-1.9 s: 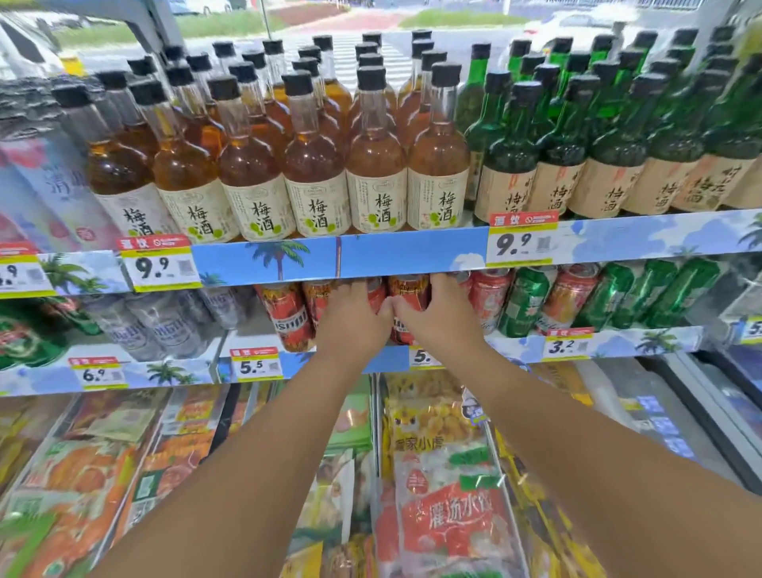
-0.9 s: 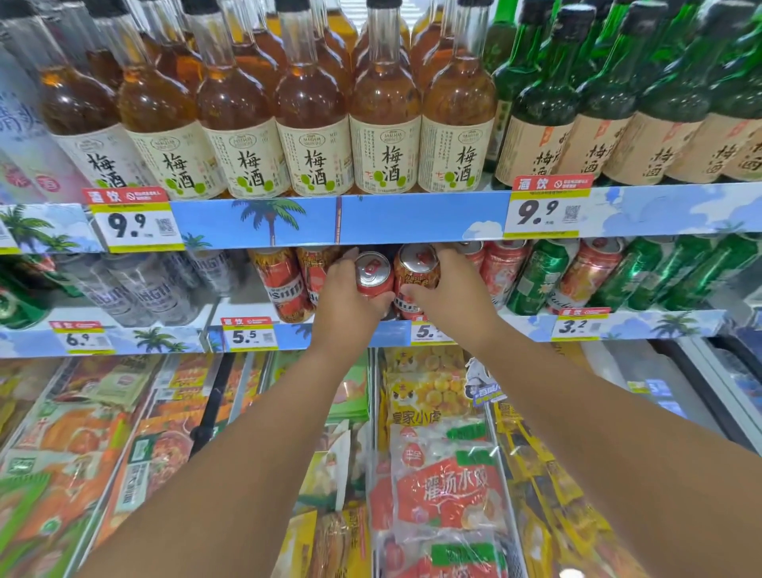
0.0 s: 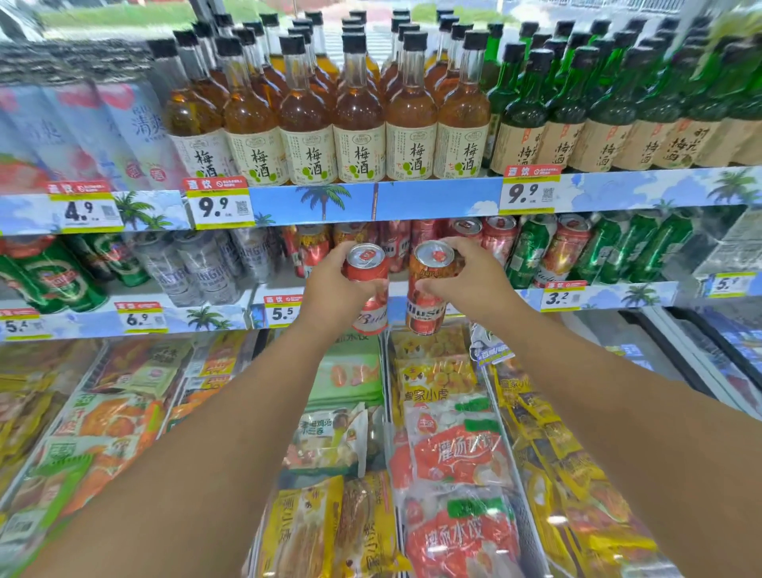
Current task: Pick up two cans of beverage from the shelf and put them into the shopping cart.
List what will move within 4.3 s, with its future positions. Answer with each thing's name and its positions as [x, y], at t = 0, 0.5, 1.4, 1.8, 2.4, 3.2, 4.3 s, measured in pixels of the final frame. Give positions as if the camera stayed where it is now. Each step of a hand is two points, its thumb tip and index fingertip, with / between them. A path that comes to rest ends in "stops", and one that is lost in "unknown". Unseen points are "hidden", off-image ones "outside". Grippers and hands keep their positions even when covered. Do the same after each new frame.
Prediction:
red Budweiser can: [368, 287] [341, 380] hidden outside outside outside outside
red and gold Wusu can: [430, 286] [423, 366] outside outside outside outside outside
left hand: [385, 285]/[366, 255] [360, 360]/[328, 317] unknown
right hand: [419, 282]/[435, 246] [407, 355]/[412, 296] outside outside outside outside outside

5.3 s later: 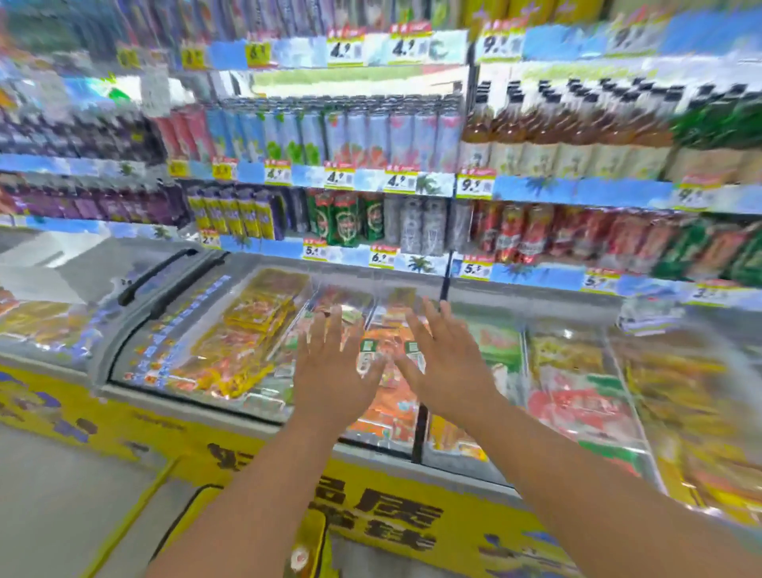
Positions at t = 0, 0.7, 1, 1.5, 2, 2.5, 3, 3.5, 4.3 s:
red and orange beer can: hidden [717, 251] [717, 251] [717, 251] [717, 251] [716, 244] [699, 251] [703, 256] [723, 256]
left hand: [380, 358]/[358, 327] [643, 329]/[604, 292] [695, 322]/[652, 289] [693, 274]/[665, 249] [706, 252]/[677, 229] [713, 239]/[688, 223] [697, 244]/[684, 239] [702, 252]/[679, 225] [707, 258]/[699, 228]
right hand: [397, 355]/[412, 323] [685, 328]/[685, 302] [734, 317]/[741, 289] [736, 275]/[742, 262] [726, 257]/[743, 237] [724, 238]/[733, 231] [710, 247]/[714, 237] [716, 256]/[725, 231] [726, 257]/[741, 232]

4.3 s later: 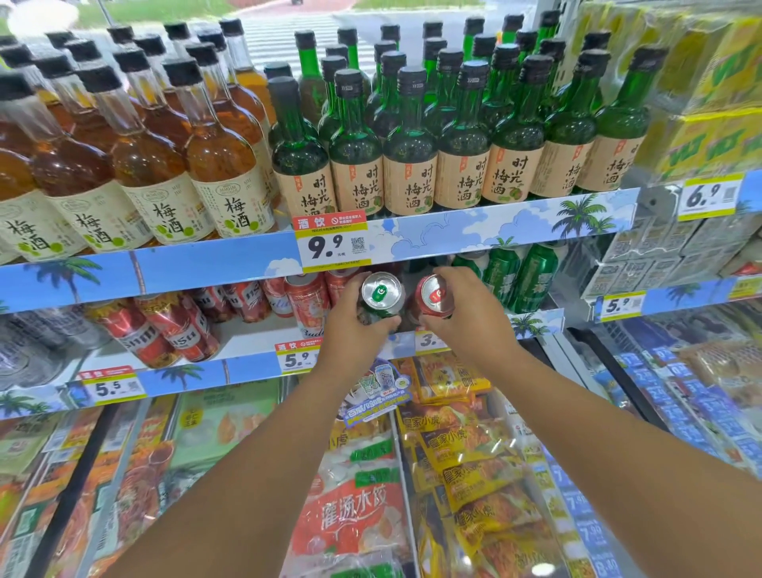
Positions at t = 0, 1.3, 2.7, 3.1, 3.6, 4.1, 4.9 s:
green beer can: [380, 298] outside outside outside outside outside outside
red and orange beer can: [432, 298] [133, 570] outside outside outside outside outside
left hand: [398, 322]/[380, 278] outside outside outside outside outside outside
right hand: [421, 315]/[436, 270] outside/[42, 577] outside outside outside outside outside

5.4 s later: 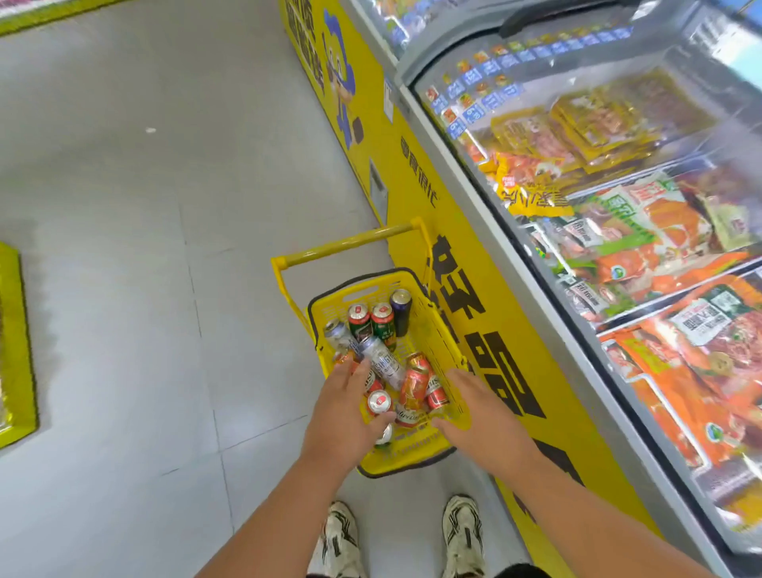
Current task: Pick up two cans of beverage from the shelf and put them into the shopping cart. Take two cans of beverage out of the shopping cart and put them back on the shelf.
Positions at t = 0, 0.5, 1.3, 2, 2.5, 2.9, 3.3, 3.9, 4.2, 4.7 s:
left hand: [395, 406]/[364, 352] [386, 323]/[375, 255] outside/[396, 387] unknown
right hand: [432, 413]/[447, 363] [457, 331]/[495, 272] outside unknown

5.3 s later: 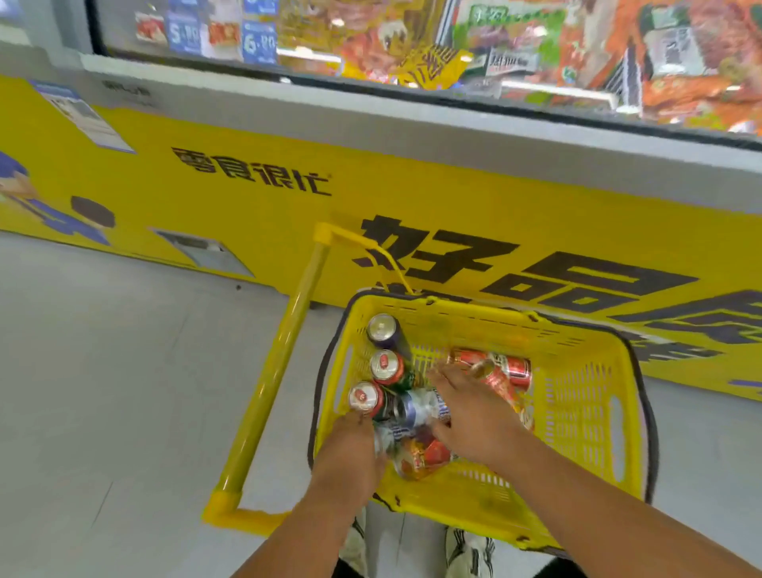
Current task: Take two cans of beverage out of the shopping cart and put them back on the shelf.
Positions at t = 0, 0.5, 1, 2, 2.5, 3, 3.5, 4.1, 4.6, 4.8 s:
silver Tsingtao can: [388, 437] [388, 437] [389, 441] outside hidden hidden hidden hidden hidden hidden
silver Tsingtao can: [419, 406] [412, 410] [417, 409] [727, 170] hidden hidden hidden hidden hidden hidden
left hand: [387, 443]/[371, 409] [362, 438]/[363, 429] [385, 458]/[374, 419] unknown
right hand: [431, 415]/[429, 362] [432, 421]/[414, 380] [435, 419]/[420, 381] unknown

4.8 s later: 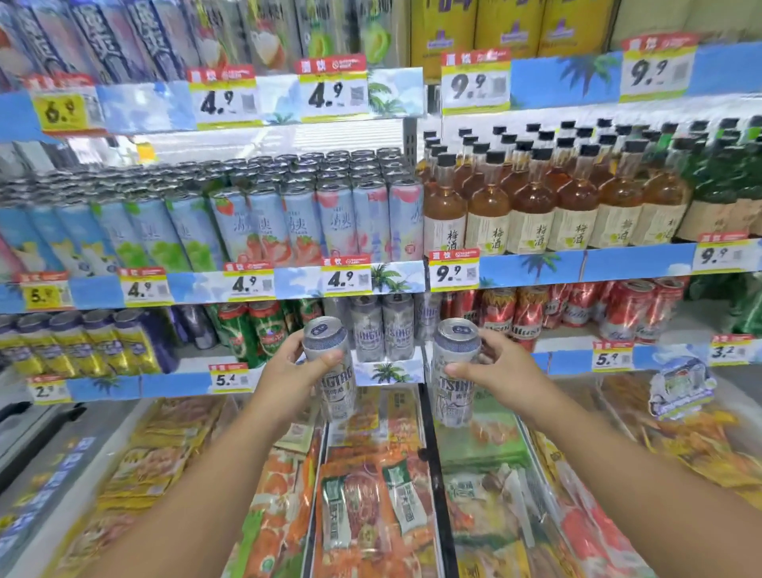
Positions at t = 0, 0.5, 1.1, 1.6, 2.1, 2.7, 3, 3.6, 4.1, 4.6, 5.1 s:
silver Tsingtao can: [331, 368] [334, 334] [337, 328] stops
silver Tsingtao can: [455, 372] [438, 332] [427, 322] [426, 323] [427, 324] [428, 324] [428, 325] [430, 327] [430, 327] [430, 327] hidden
left hand: [341, 345]/[323, 325] [347, 308]/[327, 305] [336, 313]/[327, 325] [345, 314]/[332, 315] [343, 319]/[332, 308] [346, 320]/[334, 314] [344, 320]/[321, 313] [326, 425]/[287, 373] outside unknown
right hand: [441, 367]/[455, 329] [429, 319]/[447, 302] [422, 310]/[442, 317] [424, 318]/[453, 324] [421, 320]/[431, 302] [421, 320]/[428, 309] [430, 322]/[444, 319] [435, 397]/[449, 348] outside outside outside

